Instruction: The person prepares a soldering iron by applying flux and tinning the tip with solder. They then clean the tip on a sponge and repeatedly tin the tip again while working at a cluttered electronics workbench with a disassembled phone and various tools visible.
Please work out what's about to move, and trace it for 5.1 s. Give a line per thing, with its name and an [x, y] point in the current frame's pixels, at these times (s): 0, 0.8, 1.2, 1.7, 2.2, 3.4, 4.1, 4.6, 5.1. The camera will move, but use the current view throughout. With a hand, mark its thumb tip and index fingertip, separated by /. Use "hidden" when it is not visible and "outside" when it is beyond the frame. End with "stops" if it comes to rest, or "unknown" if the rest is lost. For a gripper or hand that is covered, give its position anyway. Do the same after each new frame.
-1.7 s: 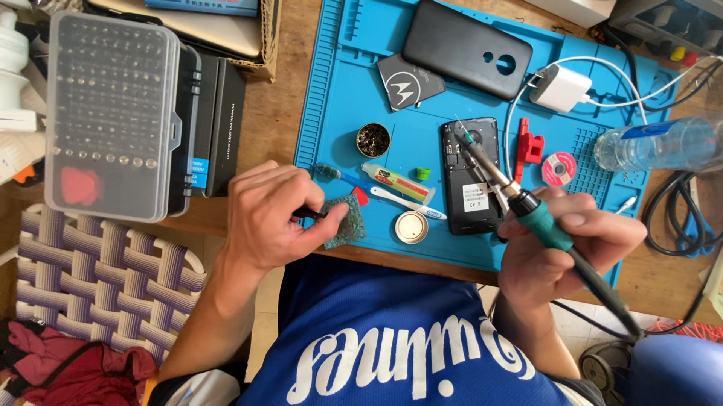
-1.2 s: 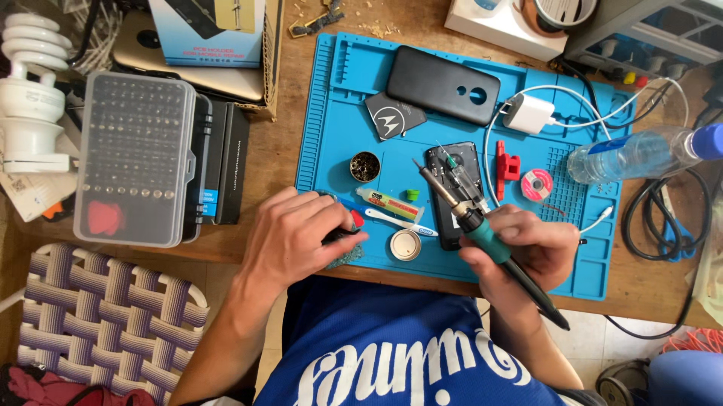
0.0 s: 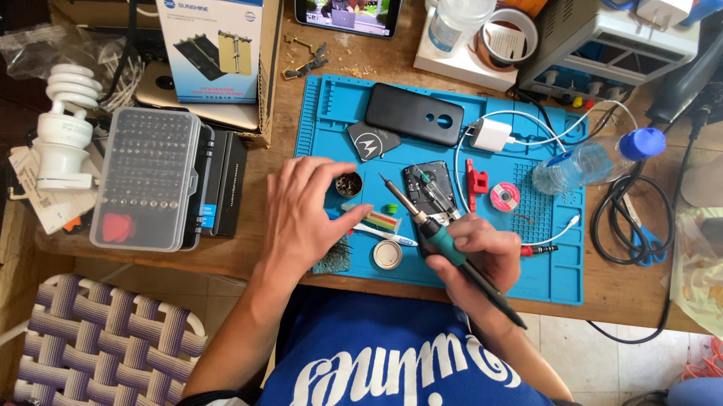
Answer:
soldering iron with green and black handle: [447, 247] [486, 255] [473, 272] [462, 261] [467, 285] [466, 269] [472, 274] [467, 277] [463, 272]
small round metal tin with dark contents: [348, 184] [376, 270] [375, 273] [375, 269] stops
left hand: [365, 208]/[349, 168] [395, 280]/[379, 246] [396, 285]/[378, 249] [393, 280]/[377, 244] stops
right hand: [428, 255]/[462, 249] [483, 257]/[476, 248] [437, 275]/[432, 266] [410, 271]/[422, 252] [412, 286]/[415, 272] [423, 274]/[430, 261] [428, 277]/[433, 260] [424, 277]/[429, 258] [418, 275]/[425, 263]

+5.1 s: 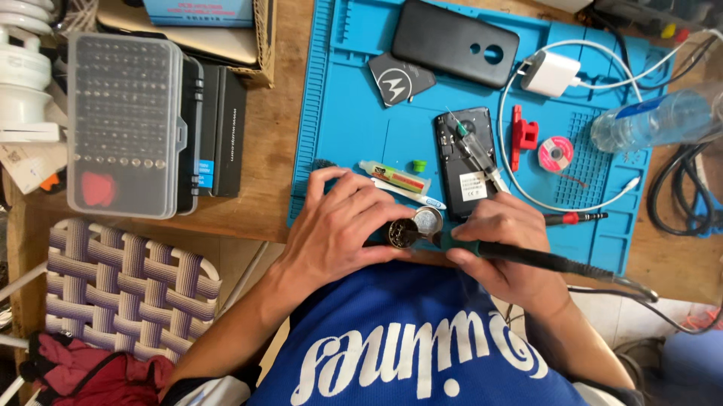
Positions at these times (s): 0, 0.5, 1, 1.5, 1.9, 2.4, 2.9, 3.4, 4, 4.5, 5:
soldering iron with green and black handle: [508, 253] [518, 259] [507, 256] [519, 243] [518, 244] [513, 250] [497, 241] [490, 257] [477, 221] [488, 245] [477, 227]
left hand: [415, 252]/[407, 212] [412, 254]/[406, 212] [413, 253]/[406, 212] [419, 243]/[400, 210] [412, 241]/[402, 207] [410, 238]/[405, 207] [409, 240]/[400, 208] [404, 241]/[398, 209] stops
right hand: [453, 253]/[460, 238] [466, 262]/[473, 241] [464, 258]/[468, 239] [477, 242]/[483, 230] [467, 243]/[472, 225] [457, 247]/[460, 226] [415, 244]/[434, 220] [429, 257]/[436, 235] [437, 232]/[425, 205] [437, 252]/[439, 226] [424, 235]/[436, 210]

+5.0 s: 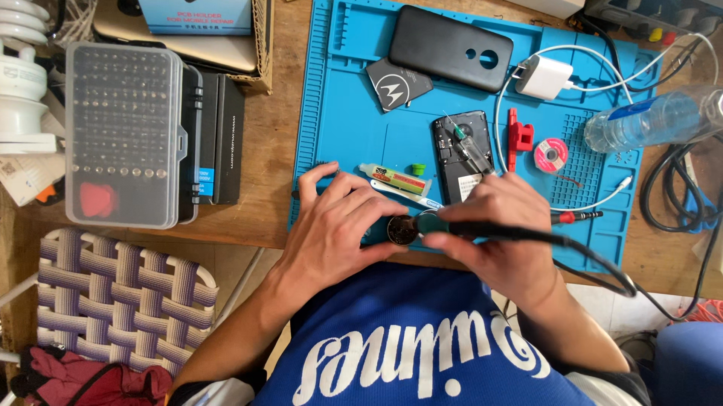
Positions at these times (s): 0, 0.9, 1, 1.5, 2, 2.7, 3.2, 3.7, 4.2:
soldering iron with green and black handle: [480, 229] [483, 231] [490, 251] [523, 233] [495, 247] [517, 236] [503, 241] [503, 238] [506, 245]
right hand: [429, 238]/[440, 213] [432, 238]/[450, 219] [429, 251]/[453, 226] [479, 240]/[502, 218] [450, 249]/[459, 230] [470, 243]/[489, 224] [463, 247]/[473, 227] [456, 245]/[470, 225] [459, 249]/[472, 233]

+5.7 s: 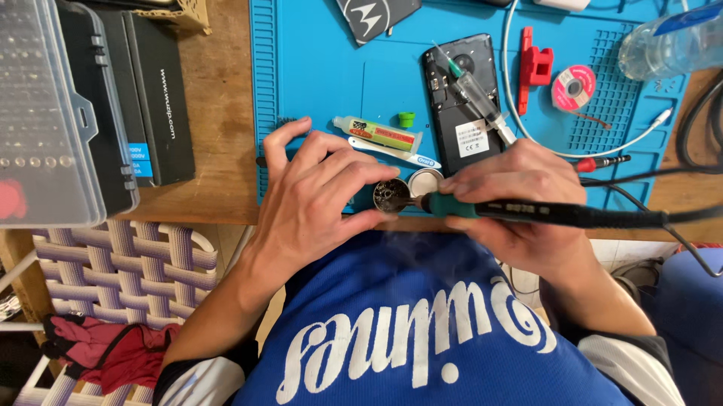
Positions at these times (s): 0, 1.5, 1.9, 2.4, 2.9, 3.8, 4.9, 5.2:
soldering iron with green and black handle: [508, 210] [523, 194] [525, 186] [521, 178] [500, 176] [532, 210] [520, 273] [513, 273]
right hand: [449, 218]/[466, 195] [471, 205]/[493, 183] [473, 201]/[494, 173] [464, 197]/[485, 169] [441, 202]/[450, 173] [474, 213]/[495, 194] [471, 260]/[491, 240] [456, 252]/[483, 240]

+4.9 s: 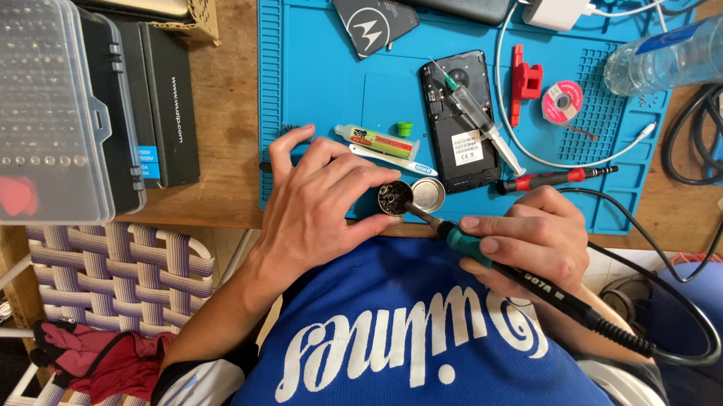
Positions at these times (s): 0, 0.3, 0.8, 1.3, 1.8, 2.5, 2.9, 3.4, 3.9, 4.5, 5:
soldering iron with green and black handle: [514, 274] [507, 273] [502, 278] [529, 214] [520, 222] [521, 233] [521, 232] [527, 228] [523, 223] stops
right hand: [467, 262]/[486, 242] [452, 254]/[478, 242] [452, 261]/[481, 249] [472, 218]/[501, 203] [472, 223]/[493, 206] [445, 241]/[470, 228] [465, 235]/[490, 213] [471, 228]/[500, 209] [470, 225]/[498, 206] [472, 223]/[499, 203] [471, 219]/[498, 204]

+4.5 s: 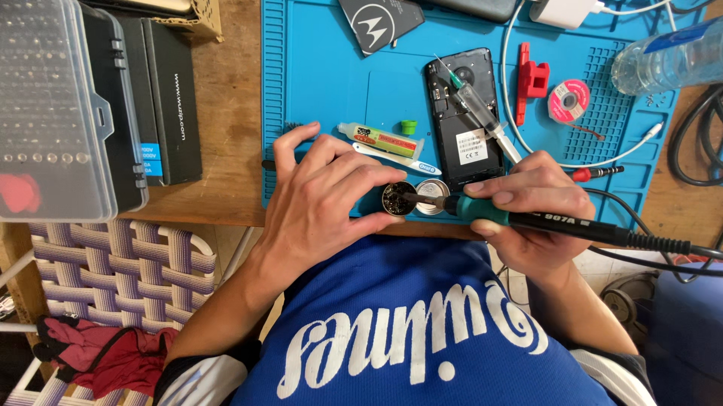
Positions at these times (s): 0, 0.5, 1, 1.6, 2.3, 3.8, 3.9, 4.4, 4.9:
soldering iron with green and black handle: [529, 220] [529, 220] [528, 216] [523, 222] [513, 163] [506, 169] [506, 178] [496, 179] [486, 223]
right hand: [476, 222]/[504, 202] [475, 218]/[503, 204] [473, 215]/[501, 201] [463, 222]/[488, 205] [454, 186]/[476, 153] [450, 188]/[462, 158] [449, 194]/[455, 167] [439, 199]/[442, 176] [445, 222]/[429, 209]

